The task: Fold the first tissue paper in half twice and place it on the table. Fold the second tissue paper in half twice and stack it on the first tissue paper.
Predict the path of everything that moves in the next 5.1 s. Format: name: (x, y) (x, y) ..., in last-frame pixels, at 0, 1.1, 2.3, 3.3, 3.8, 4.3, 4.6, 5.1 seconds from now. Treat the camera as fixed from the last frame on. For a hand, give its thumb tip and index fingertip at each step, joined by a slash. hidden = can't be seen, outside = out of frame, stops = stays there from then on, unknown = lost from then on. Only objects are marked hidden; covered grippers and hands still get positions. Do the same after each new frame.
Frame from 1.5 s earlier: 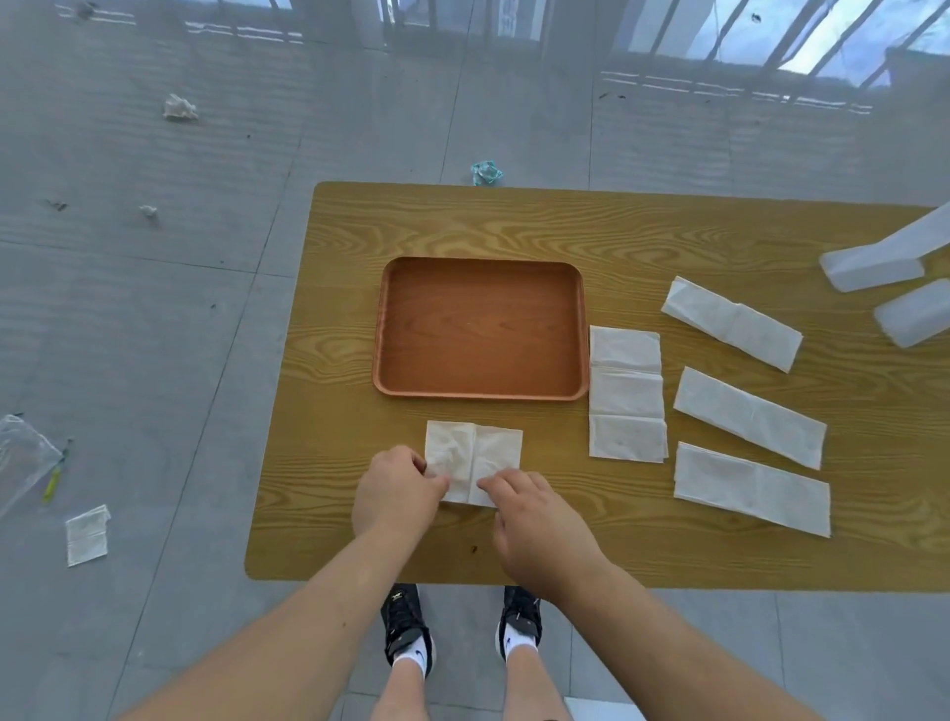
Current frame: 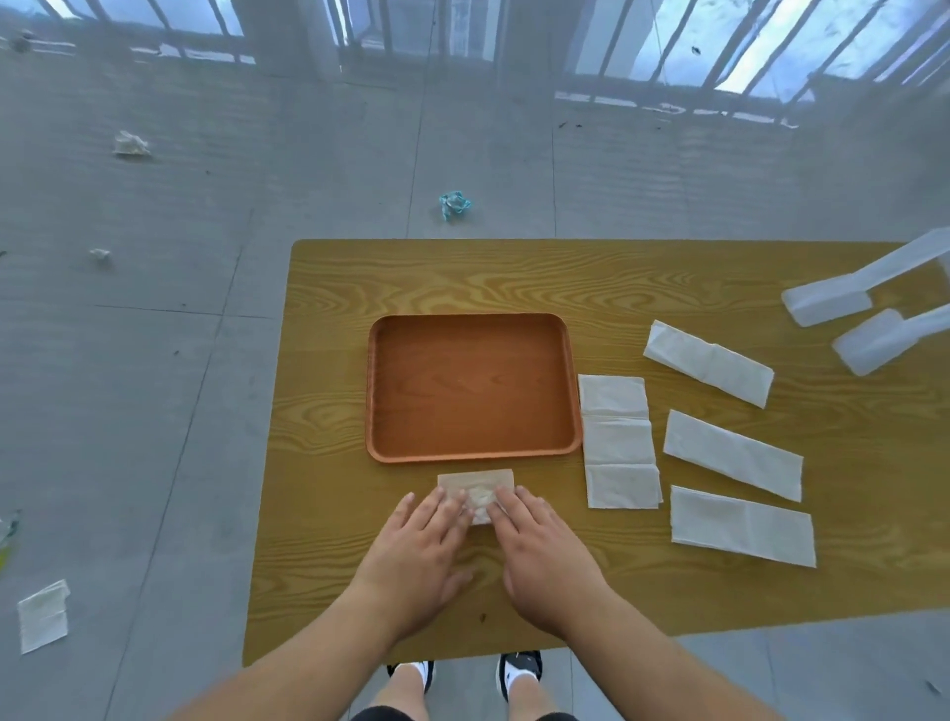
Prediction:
white tissue paper: (619, 442) (606, 535) (623, 527) (640, 539) (514, 510) (475, 494) stops
left hand: (469, 575)/(465, 507) (583, 549)/(538, 505) (595, 528)/(582, 529) (612, 531)/(623, 527) (487, 510)/(482, 509) (474, 529)/(458, 485) (482, 551)/(466, 484) (670, 553)/(651, 504)
right hand: (511, 549)/(491, 492) (673, 582)/(648, 529) (659, 589)/(632, 543) (660, 536)/(669, 479) (542, 511)/(536, 517) (498, 541)/(488, 497) (509, 546)/(502, 487) (714, 541)/(750, 503)

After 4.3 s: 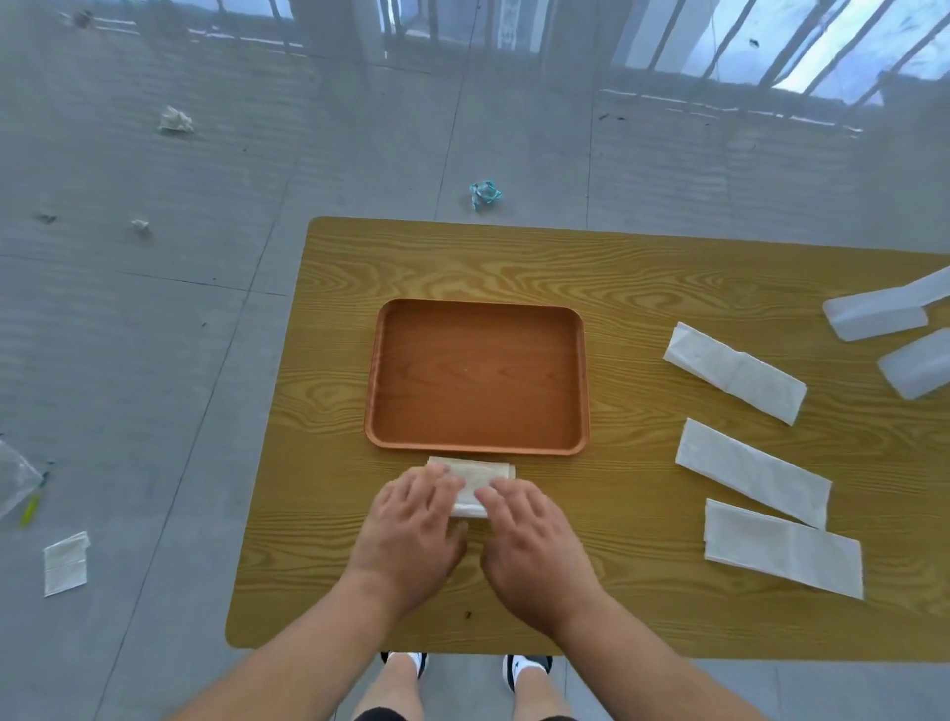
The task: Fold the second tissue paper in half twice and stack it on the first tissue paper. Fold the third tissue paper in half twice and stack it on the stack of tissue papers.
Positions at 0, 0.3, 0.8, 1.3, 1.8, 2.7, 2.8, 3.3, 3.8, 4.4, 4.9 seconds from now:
white tissue paper: (782, 549) (782, 549) (787, 550) (650, 525) (633, 521) (651, 526) (646, 526) (608, 511) (488, 500) (472, 485) (467, 487)
left hand: (465, 524)/(454, 477) (472, 547)/(462, 477) (672, 571)/(656, 516) (623, 534)/(580, 473) (601, 515)/(580, 490) (646, 516)/(604, 489) (641, 524)/(603, 492) (616, 525)/(596, 489) (470, 464)/(484, 495) (440, 466)/(421, 464) (452, 554)/(441, 482)
right hand: (488, 539)/(483, 492) (500, 546)/(499, 483) (723, 563)/(766, 526) (679, 545)/(673, 507) (684, 548)/(678, 509) (719, 566)/(714, 529) (713, 567)/(710, 526) (641, 513)/(653, 490) (504, 494)/(505, 490) (504, 485)/(516, 493) (475, 539)/(478, 477)

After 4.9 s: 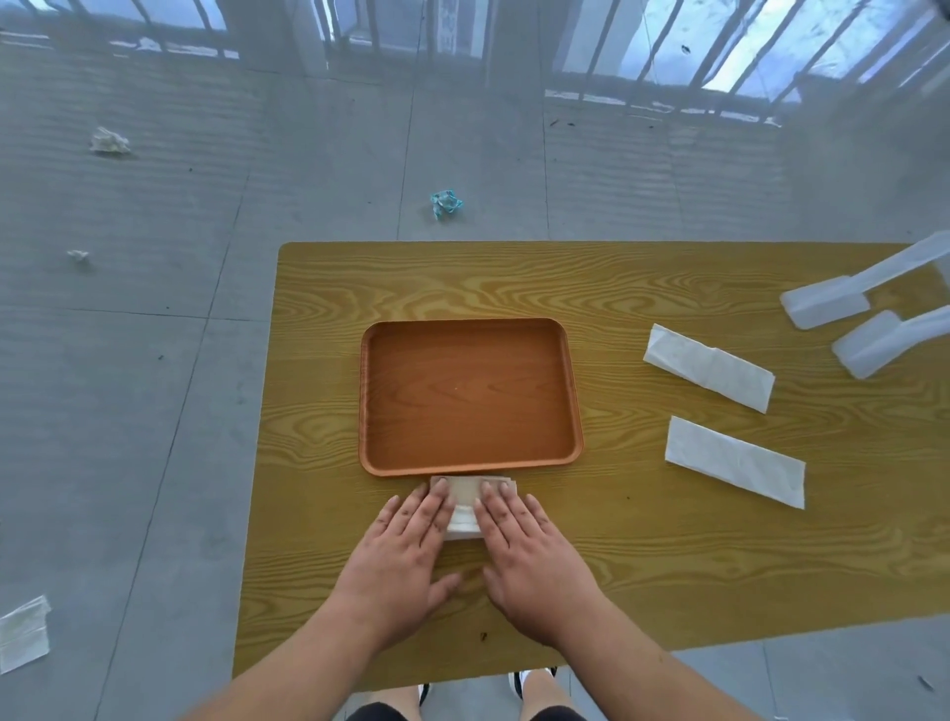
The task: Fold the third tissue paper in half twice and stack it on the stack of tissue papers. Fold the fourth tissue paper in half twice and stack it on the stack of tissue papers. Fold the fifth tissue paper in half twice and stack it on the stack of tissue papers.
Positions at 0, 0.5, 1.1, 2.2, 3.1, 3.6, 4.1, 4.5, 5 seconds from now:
white tissue paper: (735, 461) (735, 461) (638, 489) (660, 496) (467, 505) (467, 506) (446, 507) stops
white tissue paper: (710, 367) (710, 367) (710, 367) (710, 367) (710, 367) (710, 367) (710, 367) (702, 392) (655, 506)
left hand: (463, 578)/(443, 504) (599, 536)/(570, 496) (626, 498)/(579, 450) (657, 492)/(647, 484) (444, 516)/(411, 492) (480, 574)/(453, 501) (579, 521)/(557, 484) (665, 482)/(641, 433) (639, 524)/(594, 491)
right hand: (484, 559)/(480, 496) (649, 494)/(670, 442) (673, 514)/(657, 460) (714, 526)/(689, 499) (521, 507)/(524, 463) (488, 570)/(485, 500) (626, 455)/(640, 405) (674, 441)/(685, 399) (674, 559)/(674, 502)

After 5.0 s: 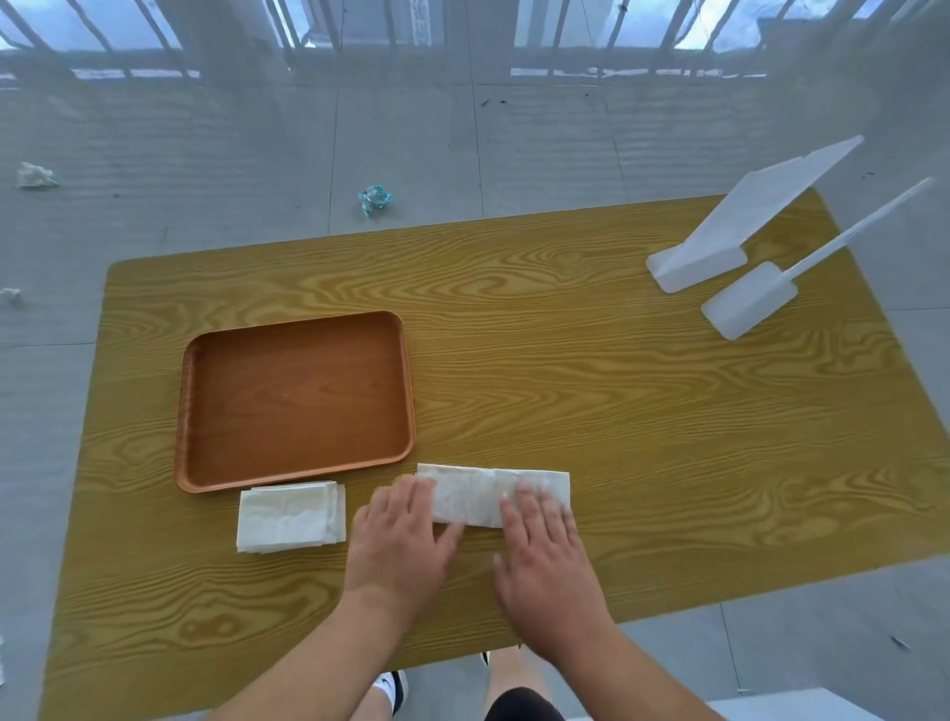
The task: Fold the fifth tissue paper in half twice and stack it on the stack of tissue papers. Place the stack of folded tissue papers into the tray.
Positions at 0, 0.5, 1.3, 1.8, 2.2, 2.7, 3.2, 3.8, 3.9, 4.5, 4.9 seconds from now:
white tissue paper: (493, 497) (481, 482) (496, 497) (301, 520) (289, 516) (294, 517) (302, 515) (302, 527) (303, 526) (295, 538) (299, 536)
left hand: (457, 519)/(425, 487) (438, 488)/(424, 475) (479, 513)/(473, 490) (255, 521)/(259, 533) (251, 530)/(234, 496) (282, 576)/(271, 509) (246, 500)/(259, 499) (278, 538)/(262, 536) (277, 540)/(260, 534) (259, 541)/(217, 532) (281, 536)/(247, 535)
right hand: (498, 552)/(508, 491) (500, 533)/(511, 476) (519, 504)/(555, 464) (320, 516)/(323, 529) (303, 525)/(320, 496) (289, 572)/(304, 501) (332, 505)/(349, 478) (320, 525)/(349, 468) (318, 525)/(343, 470) (331, 535)/(344, 498) (322, 549)/(333, 513)

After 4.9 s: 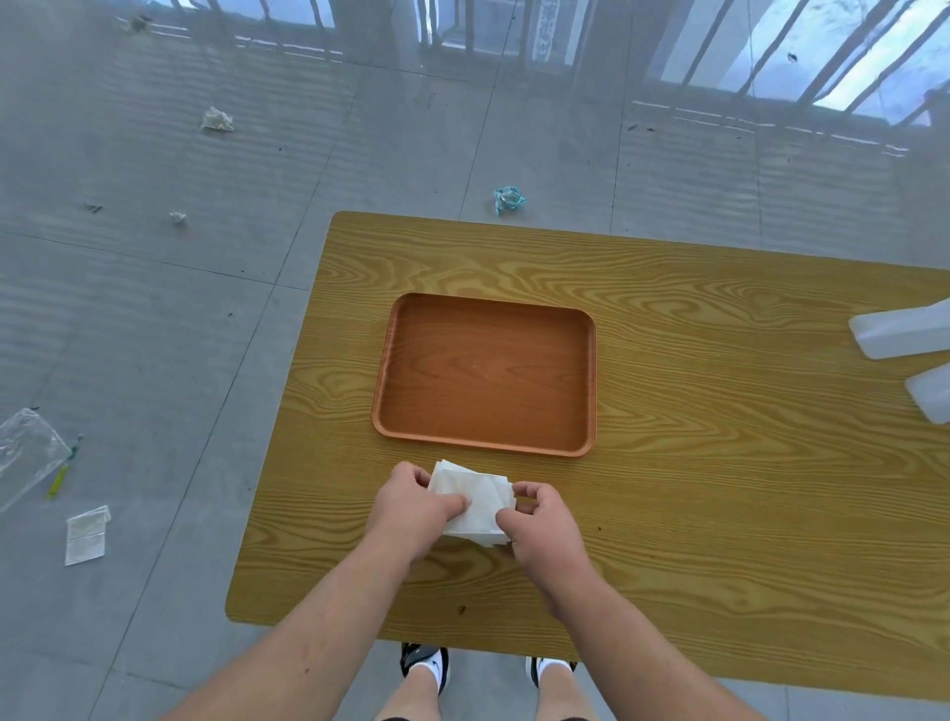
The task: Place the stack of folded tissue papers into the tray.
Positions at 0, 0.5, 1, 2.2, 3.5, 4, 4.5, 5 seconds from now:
white tissue paper: (472, 502) (486, 502) (495, 496) (486, 501) (507, 490) (497, 425) (490, 371) (491, 372)
left hand: (465, 498)/(434, 488) (477, 513)/(465, 497) (479, 515)/(478, 470) (487, 554)/(479, 486) (497, 493)/(495, 485) (479, 425)/(480, 421) (471, 359)/(452, 376) (466, 374)/(474, 363)
right hand: (502, 522)/(511, 490) (501, 519)/(517, 474) (510, 512)/(508, 483) (492, 557)/(494, 483) (524, 502)/(556, 449) (521, 432)/(517, 438) (522, 371)/(532, 388) (524, 384)/(518, 368)

